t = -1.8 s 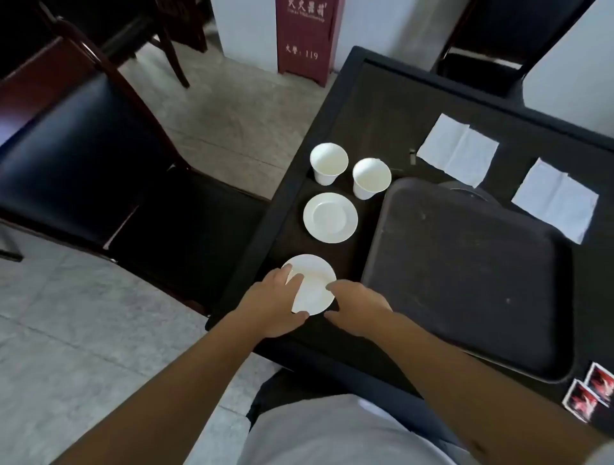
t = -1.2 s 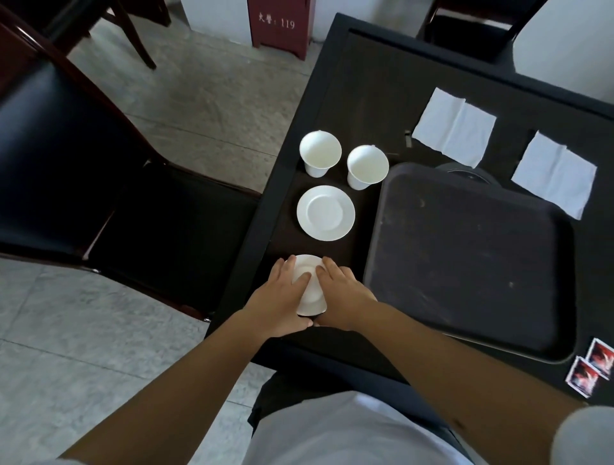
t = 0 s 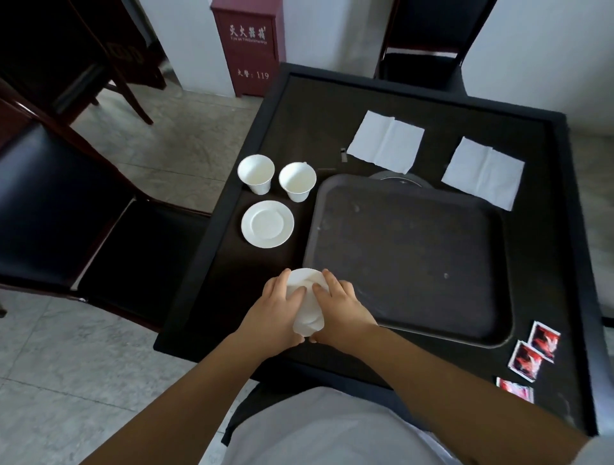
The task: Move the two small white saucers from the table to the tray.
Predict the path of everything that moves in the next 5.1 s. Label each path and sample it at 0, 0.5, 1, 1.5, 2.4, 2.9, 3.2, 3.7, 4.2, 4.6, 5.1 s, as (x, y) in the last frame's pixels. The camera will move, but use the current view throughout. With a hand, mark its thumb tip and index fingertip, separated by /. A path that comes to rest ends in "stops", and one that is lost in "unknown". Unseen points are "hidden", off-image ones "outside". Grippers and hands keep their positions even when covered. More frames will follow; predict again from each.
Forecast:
small white saucer: (307, 301) (395, 301) (437, 272) (453, 237) stops
left hand: (308, 337)/(305, 289) (389, 333)/(389, 280) (430, 300)/(431, 253) (444, 262)/(445, 221) (444, 266)/(439, 223) (411, 293)/(399, 255) (363, 303)/(349, 272) (290, 281)/(279, 255) (262, 240)/(259, 216) (266, 233)/(269, 208) (262, 248)/(272, 209)
right hand: (309, 334)/(312, 282) (392, 334)/(400, 280) (433, 301)/(443, 256) (449, 262)/(460, 226) (449, 273)/(466, 233) (422, 297)/(427, 266) (379, 298)/(380, 273) (309, 288)/(311, 273) (267, 246)/(275, 233) (267, 236)/(277, 207) (263, 249)/(275, 208)

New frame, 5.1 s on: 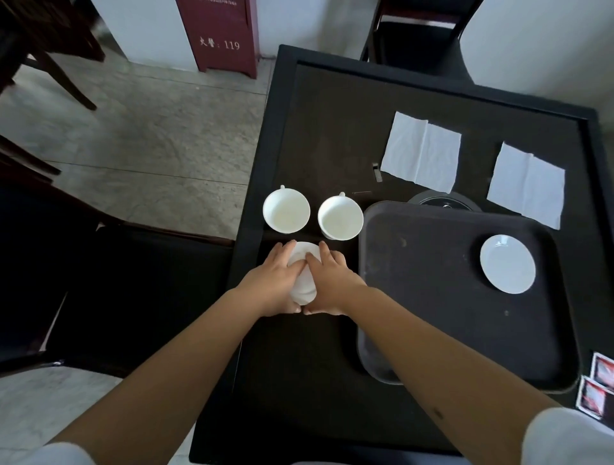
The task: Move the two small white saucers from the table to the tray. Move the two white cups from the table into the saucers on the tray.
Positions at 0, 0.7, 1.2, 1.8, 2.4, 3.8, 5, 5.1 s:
small white saucer: (304, 272) (313, 313) (382, 338) (448, 310) (431, 261) (425, 256) stops
left hand: (302, 307)/(306, 254) (313, 348)/(307, 287) (383, 381)/(374, 314) (450, 351)/(442, 287) (432, 292)/(424, 243) (418, 321)/(403, 277) (290, 250)/(278, 225) (286, 238)/(275, 213)
right hand: (305, 310)/(308, 252) (316, 349)/(317, 291) (384, 381)/(385, 313) (451, 353)/(451, 288) (434, 292)/(433, 248) (430, 335)/(430, 309) (297, 265)/(300, 237) (294, 250)/(297, 223)

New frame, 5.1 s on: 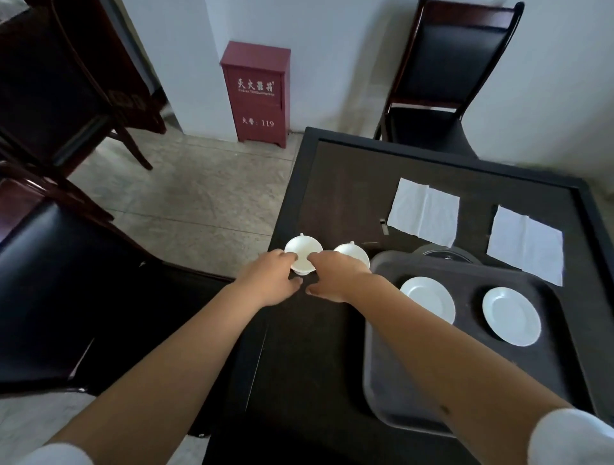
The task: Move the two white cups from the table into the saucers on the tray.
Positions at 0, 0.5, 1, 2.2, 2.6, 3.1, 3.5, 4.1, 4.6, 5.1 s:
white cup: (303, 253) (301, 253) (303, 255) (389, 401) (481, 417) (566, 395) (571, 354) (534, 317) stops
left hand: (301, 275)/(293, 255) (302, 278)/(300, 238) (306, 276)/(303, 236) (388, 435)/(383, 355) (481, 454)/(474, 368) (568, 432)/(557, 351) (574, 381)/(570, 324) (537, 339)/(521, 291) (543, 341)/(524, 290) (525, 364)/(505, 314)
right hand: (308, 285)/(311, 264) (301, 274)/(302, 240) (307, 278)/(303, 237) (387, 448)/(388, 363) (479, 461)/(486, 376) (565, 436)/(569, 364) (573, 385)/(571, 325) (537, 339)/(537, 293) (537, 341)/(540, 293) (549, 366)/(553, 324)

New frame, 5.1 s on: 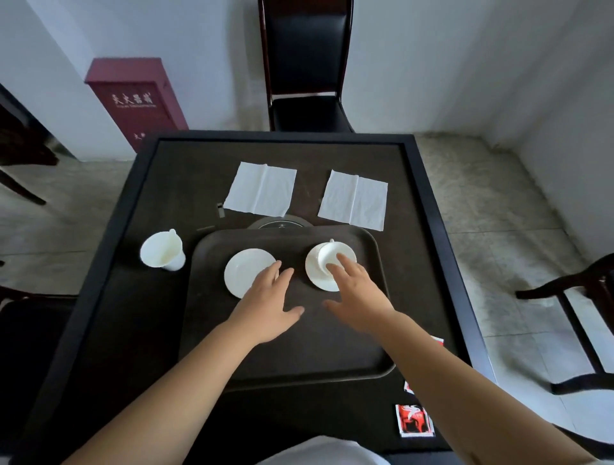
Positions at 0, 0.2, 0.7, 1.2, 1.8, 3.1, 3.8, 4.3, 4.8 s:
white cup: (162, 250) (162, 250) (162, 250) (162, 250) (163, 248) (157, 279) (219, 305) (247, 282) (247, 263)
left hand: (302, 303)/(289, 263) (269, 322)/(258, 282) (162, 340)/(160, 304) (128, 291)/(133, 264) (157, 258)/(154, 225) (154, 304)/(143, 250) (217, 332)/(209, 273) (246, 304)/(236, 255) (247, 282)/(238, 242)
right hand: (322, 300)/(327, 262) (294, 328)/(295, 284) (190, 346)/(198, 314) (146, 303)/(159, 278) (156, 271)/(167, 233) (146, 306)/(156, 253) (207, 339)/(226, 274) (239, 308)/(256, 256) (243, 282)/(254, 244)

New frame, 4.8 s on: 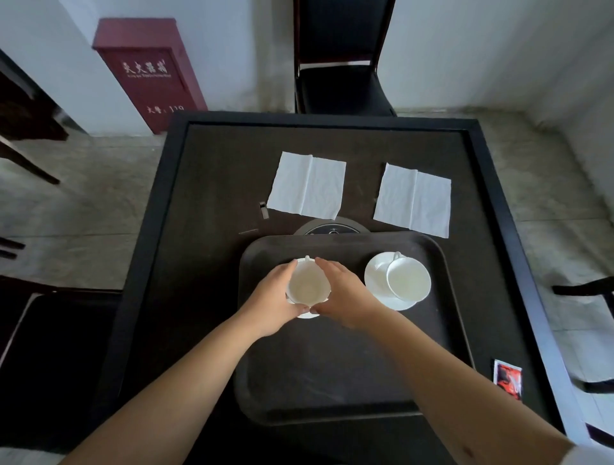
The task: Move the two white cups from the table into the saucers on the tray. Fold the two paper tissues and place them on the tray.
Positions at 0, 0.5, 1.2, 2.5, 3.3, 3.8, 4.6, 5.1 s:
left hand: (310, 306)/(295, 257) (310, 307)/(302, 260) (301, 323)/(287, 271) (379, 441)/(353, 355) (408, 288)/(382, 238) (406, 221)/(395, 200) (401, 208)/(389, 187) (368, 193)/(390, 181)
right hand: (307, 306)/(314, 259) (309, 308)/(312, 260) (324, 321)/(337, 264) (379, 450)/(400, 352) (399, 287)/(413, 236) (401, 215)/(400, 189) (412, 209)/(423, 187) (424, 191)/(430, 176)

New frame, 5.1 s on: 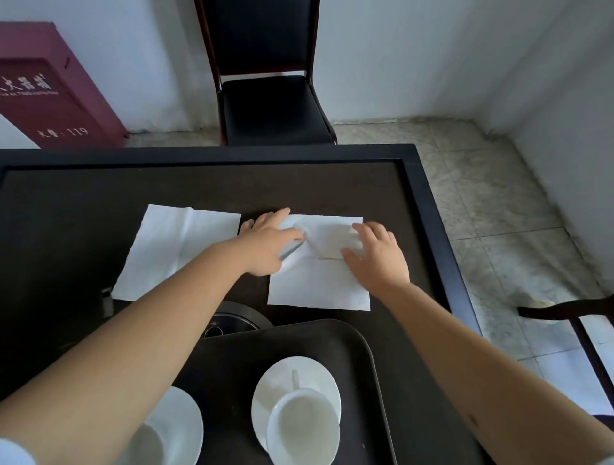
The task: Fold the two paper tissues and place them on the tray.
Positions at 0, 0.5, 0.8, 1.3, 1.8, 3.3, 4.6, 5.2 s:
white paper tissue: (319, 262) (324, 270) (323, 281) (327, 286) (323, 293) outside outside outside
left hand: (270, 257)/(303, 237) (298, 226)/(300, 227) (295, 260)/(296, 262) (301, 291)/(295, 255) (288, 268)/(290, 272) outside outside outside
right hand: (346, 250)/(355, 226) (352, 238)/(351, 233) (354, 261)/(354, 262) (348, 281)/(350, 264) (358, 277)/(353, 268) outside outside outside

